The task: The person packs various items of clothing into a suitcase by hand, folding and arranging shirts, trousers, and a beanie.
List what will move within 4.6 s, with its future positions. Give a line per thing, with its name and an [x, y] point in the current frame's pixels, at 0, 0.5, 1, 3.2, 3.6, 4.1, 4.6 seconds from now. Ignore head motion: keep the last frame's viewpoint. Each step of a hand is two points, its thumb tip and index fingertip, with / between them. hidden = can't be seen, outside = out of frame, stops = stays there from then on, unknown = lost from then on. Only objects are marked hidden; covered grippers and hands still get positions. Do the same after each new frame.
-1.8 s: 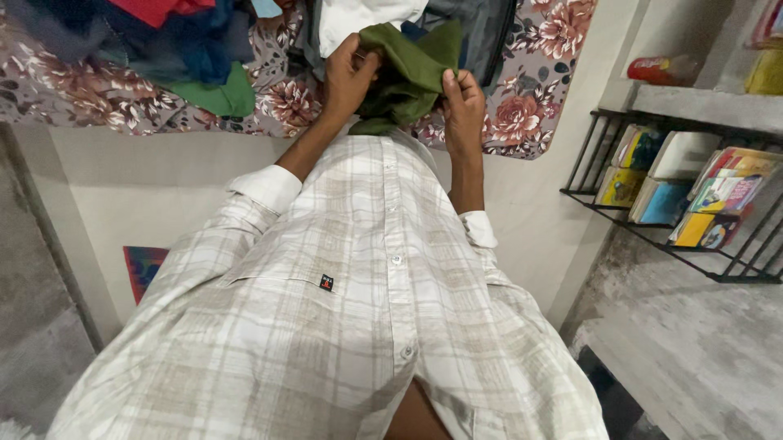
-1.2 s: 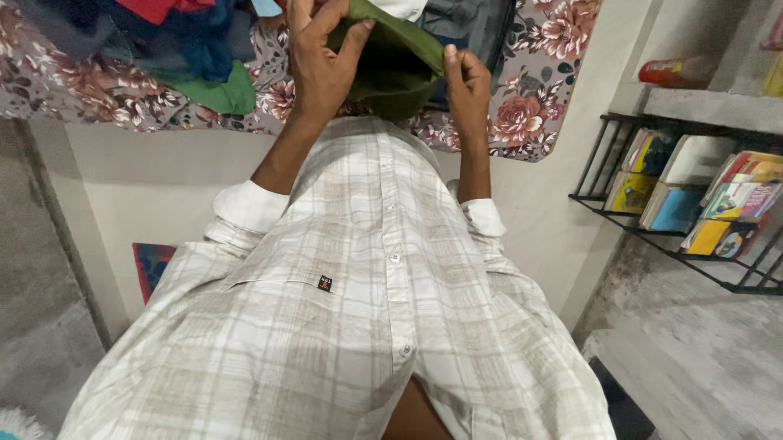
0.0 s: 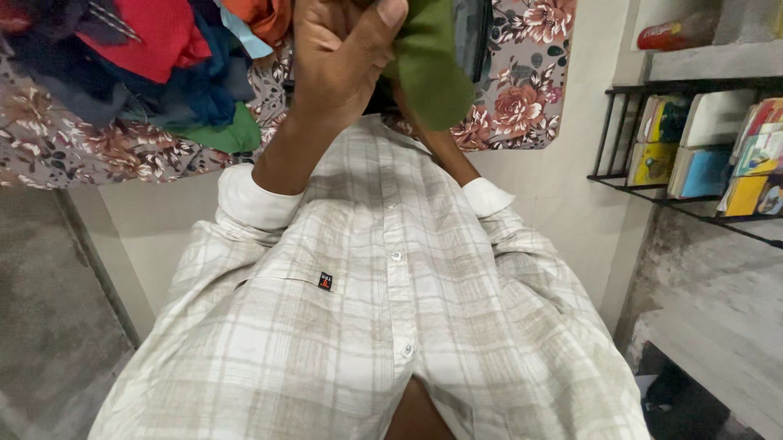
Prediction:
olive green shirt: [431, 61] [441, 40] [411, 106] [372, 40] stops
navy blue garment: [419, 22] [419, 22] [419, 22] [419, 22] outside outside outside
right hand: [393, 76]/[402, 51] [581, 15]/[589, 8] [462, 40]/[466, 17] [391, 64]/[393, 50] [437, 78]/[443, 53] [468, 48]/[468, 44] [482, 42]/[481, 39]

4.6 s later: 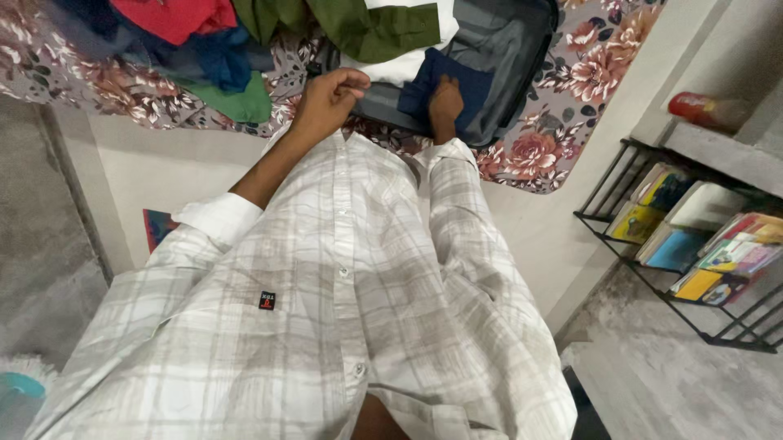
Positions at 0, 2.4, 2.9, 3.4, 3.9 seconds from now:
navy blue garment: [450, 83] [373, 138] [361, 132] [240, 179] [347, 144]
right hand: [439, 70]/[439, 65] [482, 137]/[495, 127] [464, 112]/[466, 113] [353, 103]/[369, 64] [393, 89]/[405, 74]

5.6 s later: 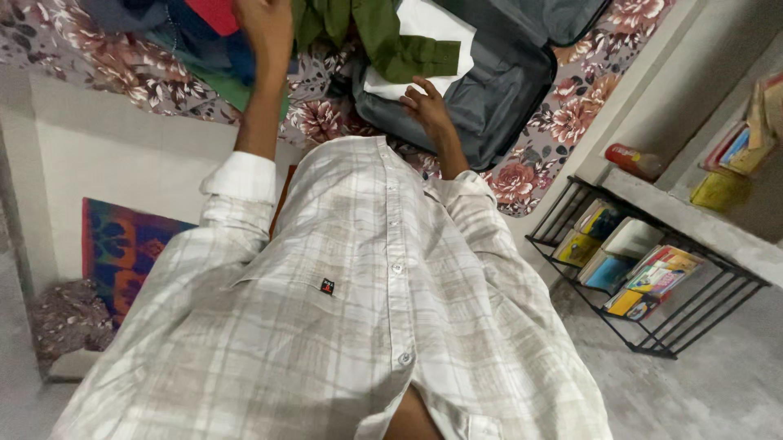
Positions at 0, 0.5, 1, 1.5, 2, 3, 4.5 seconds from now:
olive green shirt: [371, 31] [375, 2] outside stops
white garment: [431, 31] [431, 31] [431, 31] [435, 35] [419, 21] [389, 50] [456, 69]
left hand: outside [309, 20]/[302, 8] [350, 1]/outside [334, 9]/[327, 2] [370, 37]/[366, 26] [387, 116]/[363, 117] [437, 37]/[429, 63]
right hand: [398, 77]/[406, 61] [417, 21]/[415, 23] [383, 3]/outside [458, 37]/[460, 53] [417, 38]/[427, 47] [389, 94]/[384, 90] [505, 81]/[508, 70]

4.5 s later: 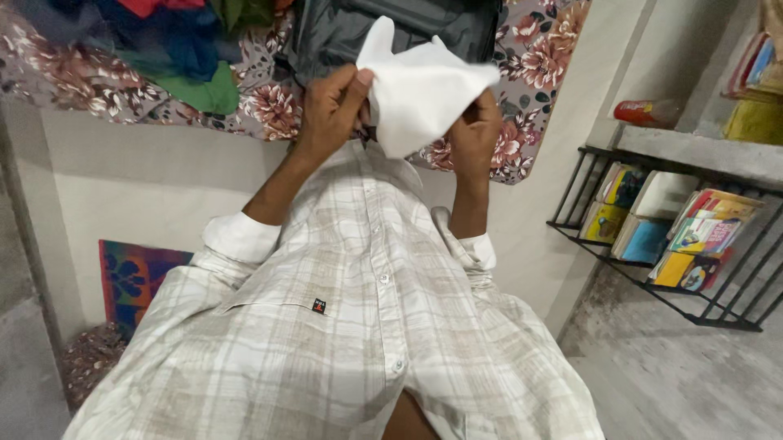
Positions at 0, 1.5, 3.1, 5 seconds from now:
white garment: [422, 92] [375, 89] [372, 72] [282, 3]
left hand: [366, 75]/[369, 97] [341, 56]/[332, 86] unknown
right hand: [446, 99]/[447, 88] [416, 115]/[421, 123] [439, 98]/[467, 60] [294, 127]/[294, 95]

